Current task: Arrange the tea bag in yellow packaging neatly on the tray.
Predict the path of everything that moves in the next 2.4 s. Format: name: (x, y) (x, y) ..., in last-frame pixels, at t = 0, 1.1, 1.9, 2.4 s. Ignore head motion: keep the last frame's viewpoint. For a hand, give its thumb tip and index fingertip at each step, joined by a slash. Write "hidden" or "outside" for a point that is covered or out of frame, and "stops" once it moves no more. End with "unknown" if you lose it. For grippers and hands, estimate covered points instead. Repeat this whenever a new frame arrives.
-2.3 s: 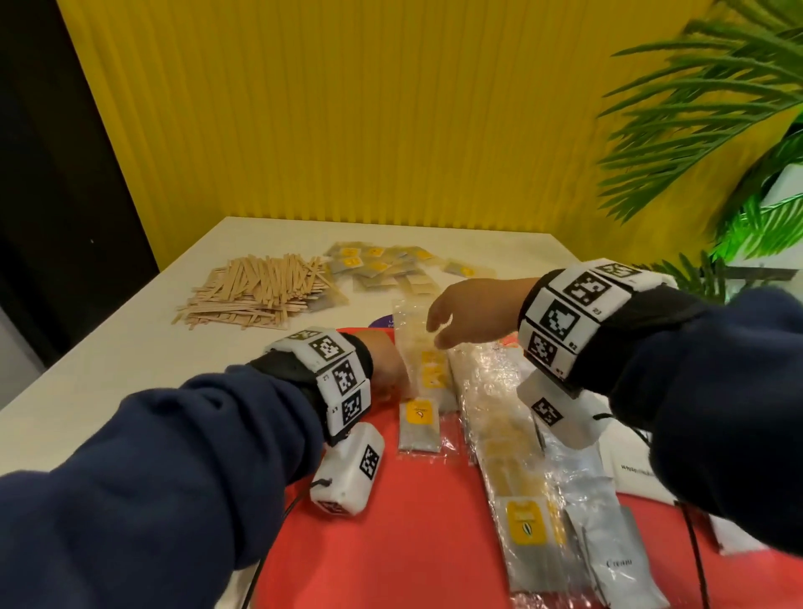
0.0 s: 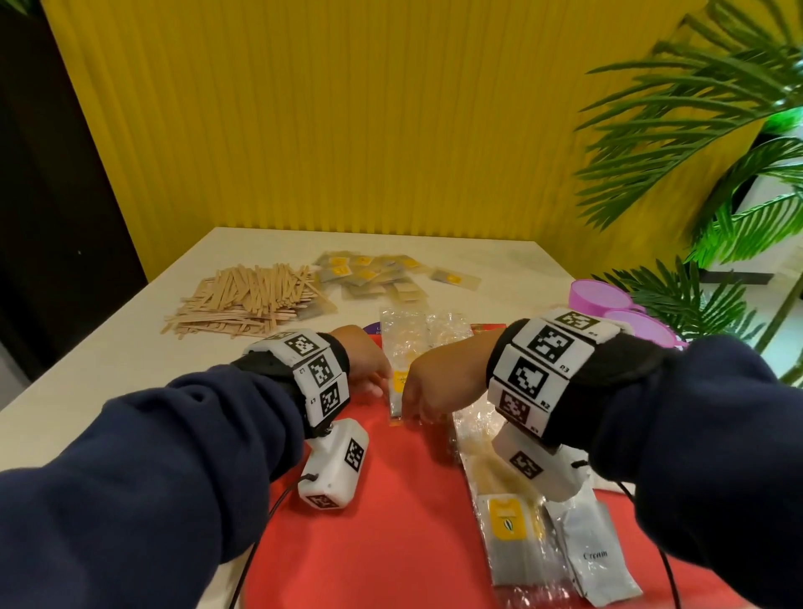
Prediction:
left hand: (387, 376)/(381, 383) (358, 253)/(341, 250) (344, 240)/(333, 252) (318, 279)/(326, 272)
right hand: (425, 410)/(408, 409) (492, 250)/(477, 251) (436, 216)/(434, 223) (410, 267)/(386, 269)

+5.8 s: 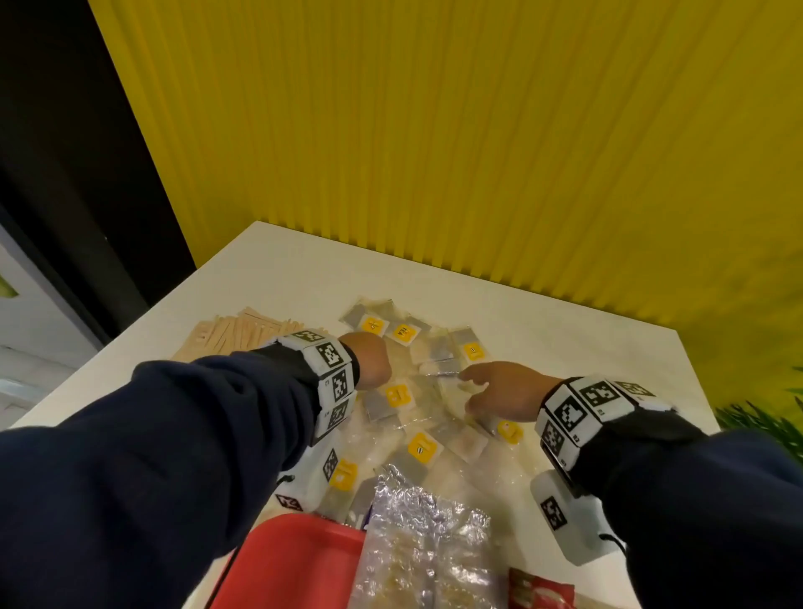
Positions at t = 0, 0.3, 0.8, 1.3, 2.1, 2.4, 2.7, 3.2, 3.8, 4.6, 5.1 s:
bunch of yellow-label tea bags: (412, 364) (412, 360) (413, 369) (418, 377) (420, 377) (422, 382) (439, 385) (432, 385) (420, 395) (426, 384) (442, 314)
left hand: (381, 370)/(384, 374) (385, 357)/(387, 319) (384, 397)/(391, 363) (393, 397)/(389, 378) (407, 384)/(399, 359) (413, 366)/(404, 342) (430, 381)/(420, 336) (406, 423)/(410, 346) (377, 424)/(381, 360) (409, 404)/(402, 356) (422, 331)/(407, 316)
right hand: (464, 403)/(456, 369) (454, 412)/(451, 355) (441, 444)/(432, 382) (451, 446)/(431, 396) (450, 445)/(438, 404) (467, 426)/(462, 424) (461, 415)/(482, 406) (433, 395)/(484, 345) (427, 435)/(447, 386) (429, 408)/(430, 395) (452, 340)/(443, 321)

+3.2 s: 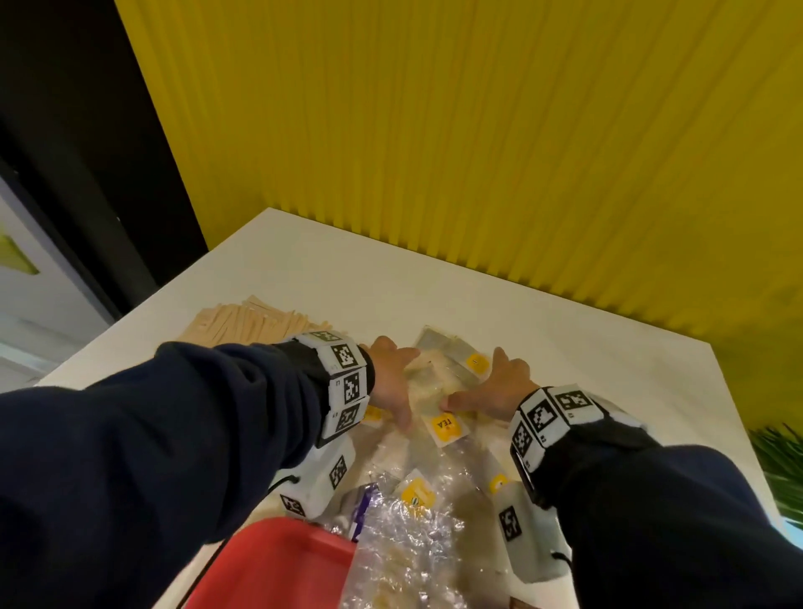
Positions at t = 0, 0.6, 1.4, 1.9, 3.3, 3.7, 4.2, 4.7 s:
red plastic tray: (282, 571) (282, 571) (282, 571) (282, 571) (282, 571) (282, 571) outside outside
bunch of yellow-label tea bags: (437, 389) (423, 400) (429, 390) (443, 323) outside outside outside outside
left hand: (408, 427)/(417, 346) (377, 426)/(386, 358) (412, 407)/(408, 355) (426, 333)/(409, 316) (37, 586)/(49, 512) outside/(69, 515) (233, 554)/(276, 485) (220, 567)/(278, 519)
right hand: (438, 399)/(496, 349) (429, 442)/(454, 390) (432, 414)/(434, 400) (459, 345)/(449, 324) (133, 606)/(183, 519) (187, 557)/(200, 511) (512, 490)/(527, 500) (556, 543)/outside

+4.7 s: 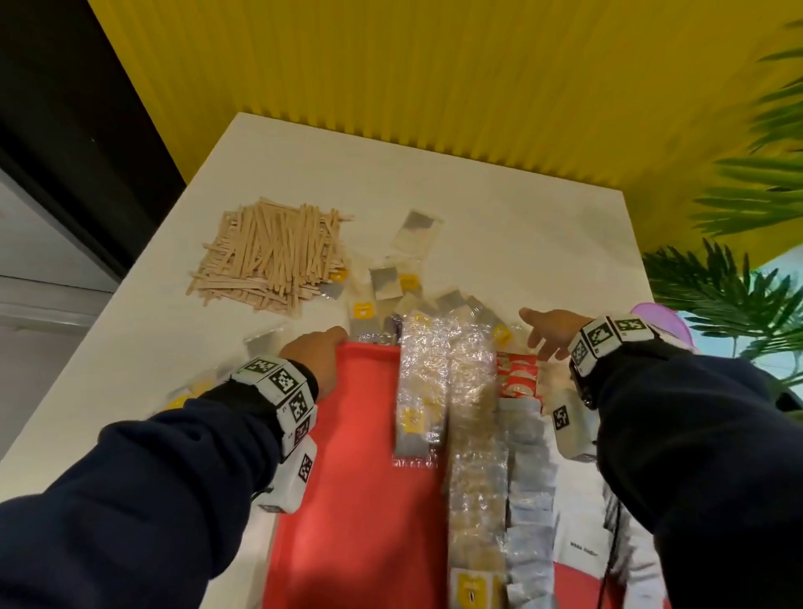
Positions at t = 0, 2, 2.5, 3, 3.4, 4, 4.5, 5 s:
red plastic tray: (464, 490) (442, 491) stops
bunch of yellow-label tea bags: (433, 308) (430, 314) (428, 312) (442, 327) (439, 324) (433, 316) (434, 305) (476, 266)
left hand: (323, 363)/(346, 338) (397, 318)/(408, 310) (416, 334)/(416, 285) (426, 357)/(424, 313) (415, 349)/(419, 319) (408, 346)/(410, 290) (416, 348)/(416, 279) (412, 328)/(410, 269)
right hand: (523, 312)/(530, 348) (432, 318)/(438, 316) unknown

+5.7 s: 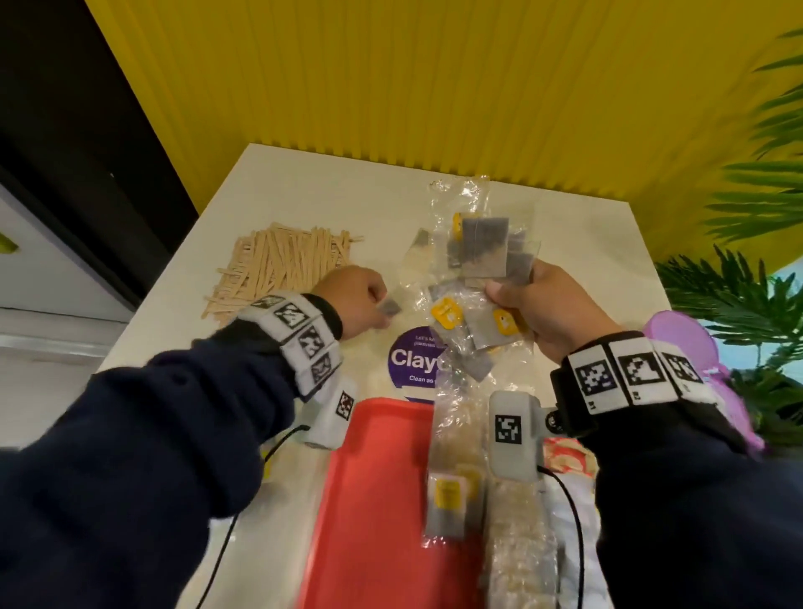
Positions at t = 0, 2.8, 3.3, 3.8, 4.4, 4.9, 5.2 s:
bunch of yellow-label tea bags: (474, 283) (229, 398) (226, 404) (226, 407) (226, 409) stops
clear-wrapped tea bag with yellow tag: (390, 306) (336, 321) (353, 370) (344, 365) (350, 353) (350, 352) (309, 338)
clear-wrapped grey tea bag: (419, 246) (419, 246) (413, 276) (407, 307) (396, 317) (385, 326) (378, 332)
left hand: (392, 313)/(385, 301) (278, 499)/(256, 385) stops

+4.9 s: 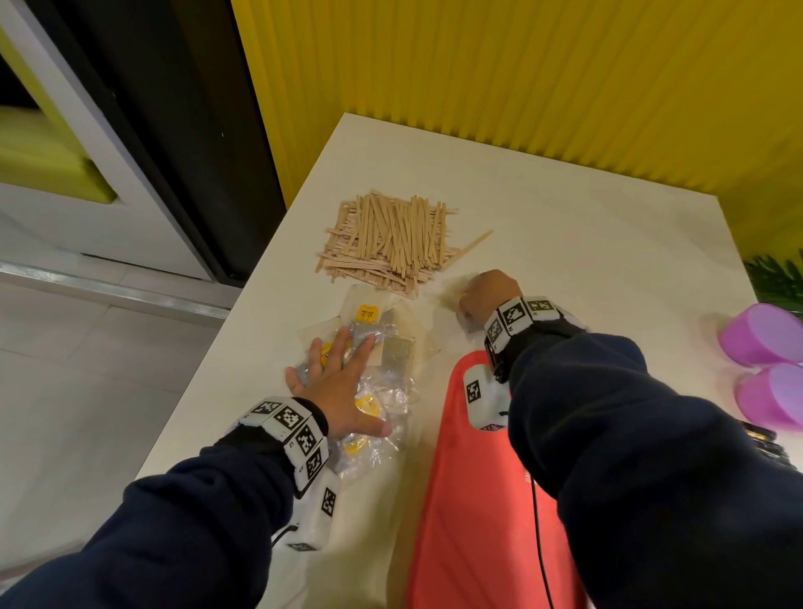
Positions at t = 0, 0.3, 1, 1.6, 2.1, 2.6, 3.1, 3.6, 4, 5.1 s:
bunch of yellow-label tea bags: (370, 348) (369, 350) (383, 367) stops
clear-wrapped tea bag with yellow tag: (462, 311) (453, 290) (448, 389) (494, 407) (504, 418) (500, 405) (469, 408) (471, 415) (467, 425) (482, 409)
clear-wrapped grey tea bag: (489, 294) (485, 299) (473, 384) (501, 402) (509, 412) (504, 398) (480, 405) (481, 413) (478, 422) (490, 410)
clear-wrapped tea bag with yellow tag: hidden hidden (323, 369) (340, 355) (354, 345) (404, 392) (483, 423) (486, 429) (484, 441) (497, 436)
clear-wrapped tea bag with yellow tag: hidden hidden hidden hidden hidden (382, 445) (382, 448) (383, 454) (396, 420) (499, 434)
left hand: (391, 434)/(372, 336) (391, 431)/(370, 334) (433, 384)/(434, 387) (358, 346)/(359, 331) (372, 342)/(352, 347) (371, 357)/(401, 349) (380, 423)/(384, 381) (378, 425)/(378, 426) (391, 377)/(390, 373) (305, 474)/(280, 409)
right hand: (469, 301)/(472, 300) (484, 287)/(477, 288) (460, 357)/(480, 356) (482, 377)/(503, 349) (497, 388)/(502, 367) (500, 363)/(493, 359) (471, 376)/(482, 357) (482, 385)/(474, 378) (475, 385)/(473, 375) (504, 388)/(502, 370)

